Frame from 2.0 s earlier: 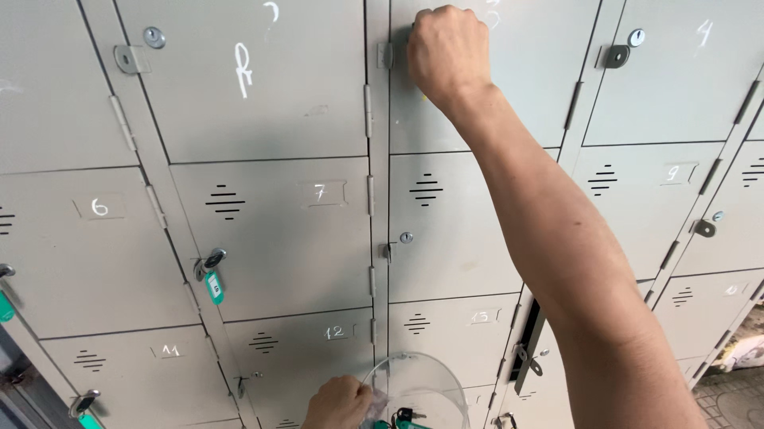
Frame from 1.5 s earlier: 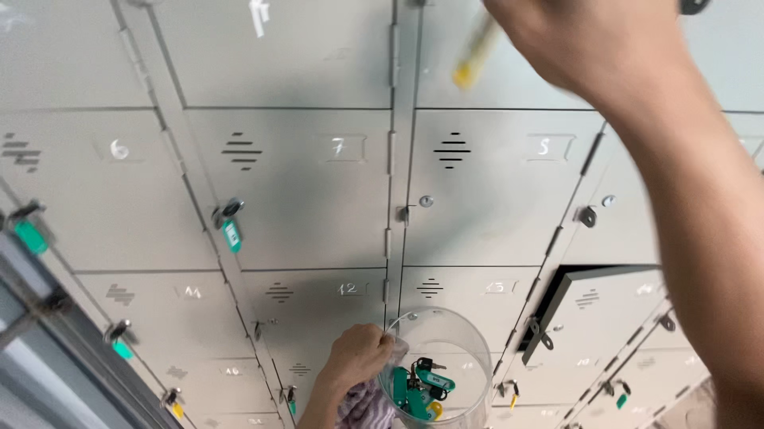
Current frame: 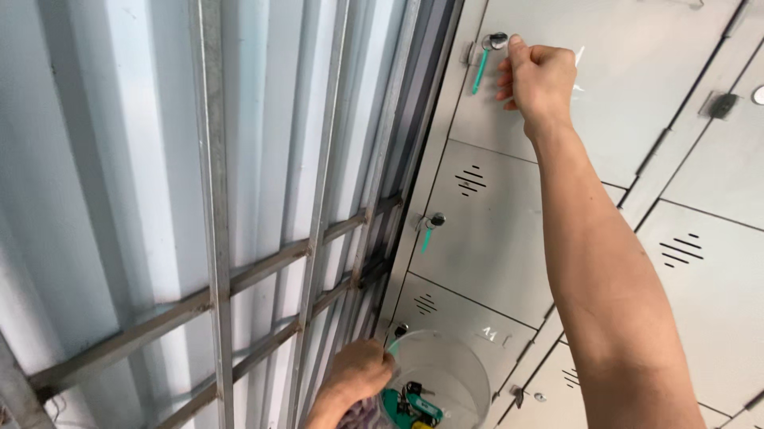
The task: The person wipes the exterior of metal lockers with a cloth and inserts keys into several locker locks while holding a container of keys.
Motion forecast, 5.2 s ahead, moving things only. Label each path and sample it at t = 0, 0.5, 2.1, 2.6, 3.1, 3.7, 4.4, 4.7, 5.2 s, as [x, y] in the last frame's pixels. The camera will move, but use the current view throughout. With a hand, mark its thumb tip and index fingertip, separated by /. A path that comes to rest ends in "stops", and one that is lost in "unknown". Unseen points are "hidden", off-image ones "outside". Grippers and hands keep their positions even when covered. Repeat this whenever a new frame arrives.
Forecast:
clear plastic container of keys: [434, 384] [425, 379] [442, 373] [457, 375] [466, 371] [476, 330] [487, 241] [489, 243] [475, 241]
purple and white striped cloth: [362, 417] hidden [373, 387] [386, 387] [390, 384] [388, 351] [410, 256] [423, 248] [391, 205]
key with yellow tag: [420, 425] hidden hidden hidden [455, 401] [466, 364] [485, 274] [483, 277] [471, 273]
key with green tag: [483, 64] [473, 70] [503, 46] [529, 95] [495, 67] [499, 77] [482, 83] [495, 80] [482, 75]
grey locker door marked 1: [591, 72] [591, 72] [602, 70] [597, 83] [575, 68] [585, 69] [560, 68] [558, 61] [518, 67]
left hand: [387, 356]/[374, 366] [380, 360]/[368, 377] [396, 344]/[383, 354] [414, 345]/[399, 354] [422, 331]/[408, 342] [424, 283]/[430, 261] [448, 182]/[468, 125] [455, 188]/[472, 133] [446, 188]/[465, 129]
right hand: [512, 37]/[503, 72] [492, 34]/[480, 67] [536, 21]/[527, 44] [515, 50]/[540, 47] [506, 19]/[528, 23] [520, 36]/[530, 48] [494, 47]/[511, 54] [505, 51]/[520, 66] [497, 41]/[508, 60]

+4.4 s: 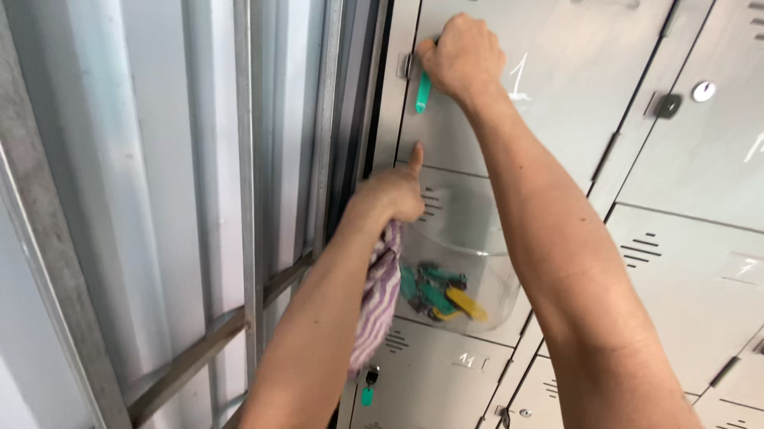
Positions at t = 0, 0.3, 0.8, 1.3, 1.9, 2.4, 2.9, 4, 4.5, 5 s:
clear plastic container of keys: [460, 265] [461, 266] [448, 268] [456, 261] [462, 253] [459, 255] [455, 253] [461, 246] [463, 272] [445, 350]
purple and white striped cloth: [378, 298] [390, 285] [344, 242] [337, 247] [376, 277] [374, 278] [328, 237] [337, 228] [343, 248] [335, 387]
key with yellow tag: [464, 303] [463, 306] [450, 307] [458, 303] [459, 297] [454, 305] [452, 300] [459, 293] [464, 318] [445, 409]
key with green tag: [424, 87] [437, 82] [422, 78] [442, 93] [424, 66] [421, 65] [418, 65] [445, 69] [446, 98] [390, 129]
grey locker door marked 1: [531, 77] [528, 69] [488, 84] [482, 75] stops
left hand: [406, 205]/[415, 136] [414, 210]/[420, 143] [405, 213]/[412, 141] [402, 204]/[415, 137] [398, 199]/[418, 123] [397, 197]/[415, 118] [399, 191]/[412, 117] [398, 186]/[421, 105] [413, 208]/[429, 129] [374, 300]/[381, 277]
right hand: [431, 45]/[450, 51] [444, 48]/[462, 64] [433, 38]/[448, 59] [436, 32]/[454, 38] [424, 40]/[456, 34] [425, 43]/[449, 43] [440, 45]/[450, 36] [452, 26]/[462, 18] [459, 54]/[473, 69] [467, 170]/[479, 195]

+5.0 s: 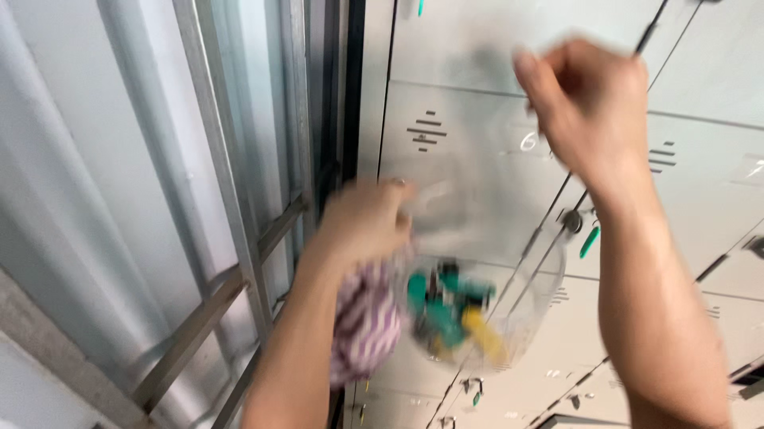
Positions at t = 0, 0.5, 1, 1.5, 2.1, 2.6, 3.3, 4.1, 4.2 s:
clear plastic container of keys: [480, 276] [409, 395] [403, 397] [405, 387] outside [389, 421] [371, 421] [386, 406] [385, 401]
purple and white striped cloth: [365, 319] outside outside outside outside [468, 253] [458, 223] [534, 124] [484, 196]
key with yellow tag: [482, 334] outside outside [421, 414] hidden hidden hidden hidden hidden
key with green tag: hidden [397, 206] [402, 186] [370, 205] stops
left hand: [399, 229]/[404, 205] [361, 374]/[364, 360] [358, 374]/[360, 361] [354, 362]/[355, 353] [386, 395]/[377, 402] [354, 384]/[347, 398] [351, 384]/[345, 394] [352, 377]/[348, 387] [351, 371]/[347, 381]
right hand: [523, 61]/[534, 96] [417, 208]/[409, 223] [394, 181]/[401, 194] [392, 205]/[406, 211] outside/[390, 402] [489, 254]/[486, 243] [446, 238]/[429, 224] [517, 183]/[507, 171] [526, 212]/[517, 201]

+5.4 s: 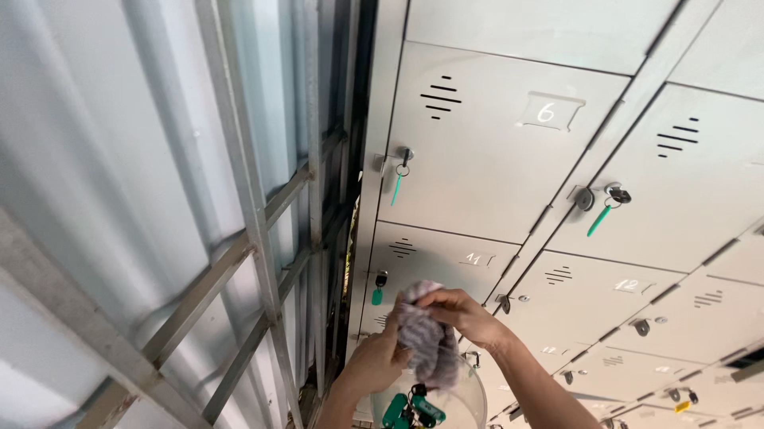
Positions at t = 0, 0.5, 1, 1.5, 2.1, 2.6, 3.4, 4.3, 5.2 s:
clear plastic container of keys: [430, 396] [380, 395] [361, 346] [341, 382] [391, 400] [418, 399] [469, 390] [368, 408] [321, 374]
purple and white striped cloth: [426, 334] [374, 338] [337, 281] [325, 322] [378, 330] [393, 348] [446, 335] [331, 350] [280, 329]
key with yellow tag: hidden [373, 427] [360, 365] [340, 403] [392, 422] hidden hidden [374, 427] [322, 389]
key with green tag: [399, 180] [399, 180] [355, 227] [307, 280] hidden hidden hidden hidden hidden
key with green tag: [605, 212] [605, 212] [605, 212] [605, 212] [605, 212] [571, 197] [532, 210] hidden hidden
key with green tag: [378, 290] [378, 290] [378, 290] [378, 290] [378, 290] [378, 290] [378, 290] [378, 290] [336, 264]
left hand: [409, 350]/[395, 298] [358, 351]/[355, 347] [328, 305]/[324, 293] [312, 338]/[308, 328] [365, 351]/[355, 336] [384, 362]/[369, 352] [434, 351]/[427, 336] [328, 373]/[314, 375] [286, 352]/[276, 346]
right hand: [432, 314]/[422, 311] [368, 166]/[389, 175] [365, 151]/[374, 146] [297, 227]/[320, 240] [471, 310]/[471, 305] [610, 171]/[585, 184] [574, 182]/[579, 195] [379, 320]/[378, 325] [342, 253]/[336, 265]

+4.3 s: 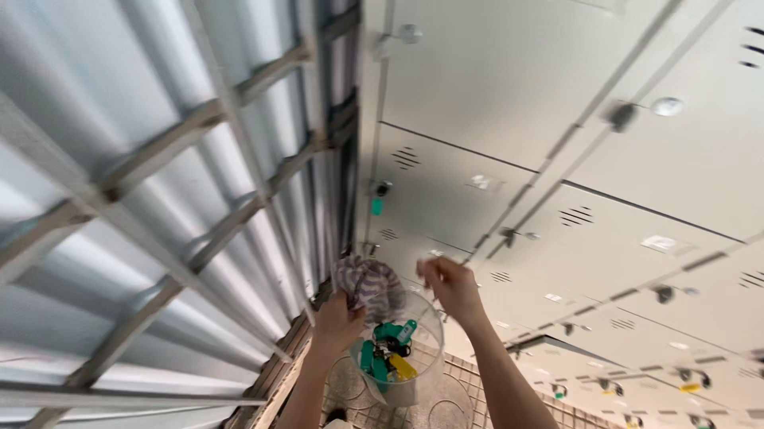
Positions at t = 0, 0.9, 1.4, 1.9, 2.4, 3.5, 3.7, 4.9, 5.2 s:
clear plastic container of keys: [398, 348] [356, 308] [355, 289] [342, 332] [341, 350] [335, 367] [345, 365] [428, 393] [444, 397]
purple and white striped cloth: [369, 287] [322, 259] [321, 239] [317, 278] [311, 297] [303, 314] [316, 312] [405, 332] [425, 331]
key with yellow tag: [401, 366] [357, 322] [348, 300] [339, 341] [342, 359] [342, 376] [352, 376] [441, 407] [452, 412]
key with yellow tag: [378, 261] [378, 261] [378, 261] [378, 261] [378, 261] [375, 300] [371, 318] [384, 389] [392, 383]
key with green tag: [485, 302] [485, 302] [485, 302] [485, 302] [485, 302] [485, 302] [485, 302] [513, 355] [522, 371]
left hand: [363, 308]/[349, 307] [326, 281]/[316, 273] [324, 265]/[315, 255] [319, 301]/[308, 287] [313, 321]/[302, 305] [307, 339]/[296, 322] [319, 338]/[308, 323] [404, 357]/[395, 336] [424, 359]/[418, 338]
right hand: [423, 267]/[421, 272] [391, 193]/[383, 204] [381, 196]/[385, 204] [336, 315]/[346, 321] [373, 279]/[377, 287] [370, 290]/[367, 298] [376, 311]/[374, 310] [494, 320]/[491, 329] [526, 367]/[519, 372]

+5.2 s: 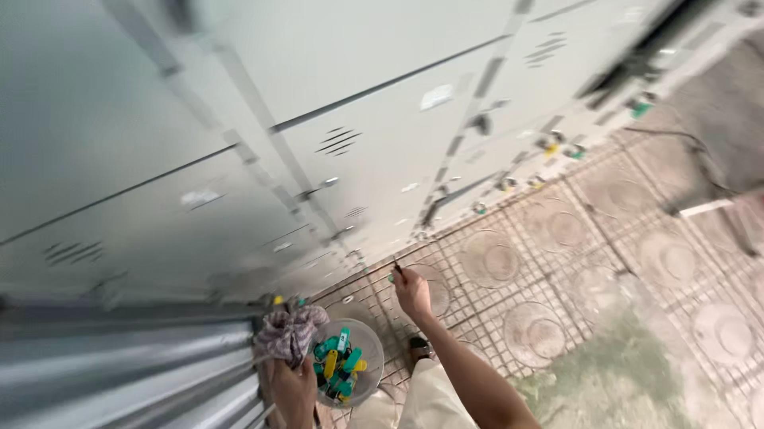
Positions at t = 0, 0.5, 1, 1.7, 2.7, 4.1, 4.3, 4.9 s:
clear plastic container of keys: [346, 362] [444, 321] [472, 301] [506, 222] [521, 224] [539, 210] [532, 214] [536, 222]
purple and white striped cloth: [290, 331] [399, 265] [445, 253] [473, 179] [469, 206] [492, 183] [486, 187] [489, 193]
key with yellow tag: [330, 363] [443, 326] [483, 307] [514, 193] [535, 196] [562, 178] [554, 182] [555, 191]
key with yellow tag: [553, 145] [553, 145] [553, 145] [553, 145] hidden [553, 205] [545, 207] [547, 217]
key with green tag: [641, 107] [641, 107] [641, 107] [641, 107] [641, 107] [571, 104] [570, 98] [575, 113]
small grey locker door: hidden [671, 73] [671, 73] [671, 73] [671, 73] [671, 73] [671, 73] [635, 58]
left hand: [307, 352]/[289, 343] [405, 296]/[393, 280] [452, 270]/[443, 255] [476, 201]/[465, 190] [487, 222]/[471, 220] [507, 203]/[490, 198] [501, 206]/[484, 201] [503, 213]/[483, 206]
right hand: [394, 269]/[396, 275] [447, 327]/[445, 313] [484, 315]/[480, 309] [542, 155]/[541, 159] [495, 150]/[497, 155] [577, 96]/[579, 102] [577, 102]/[577, 103] [580, 101]/[580, 113]

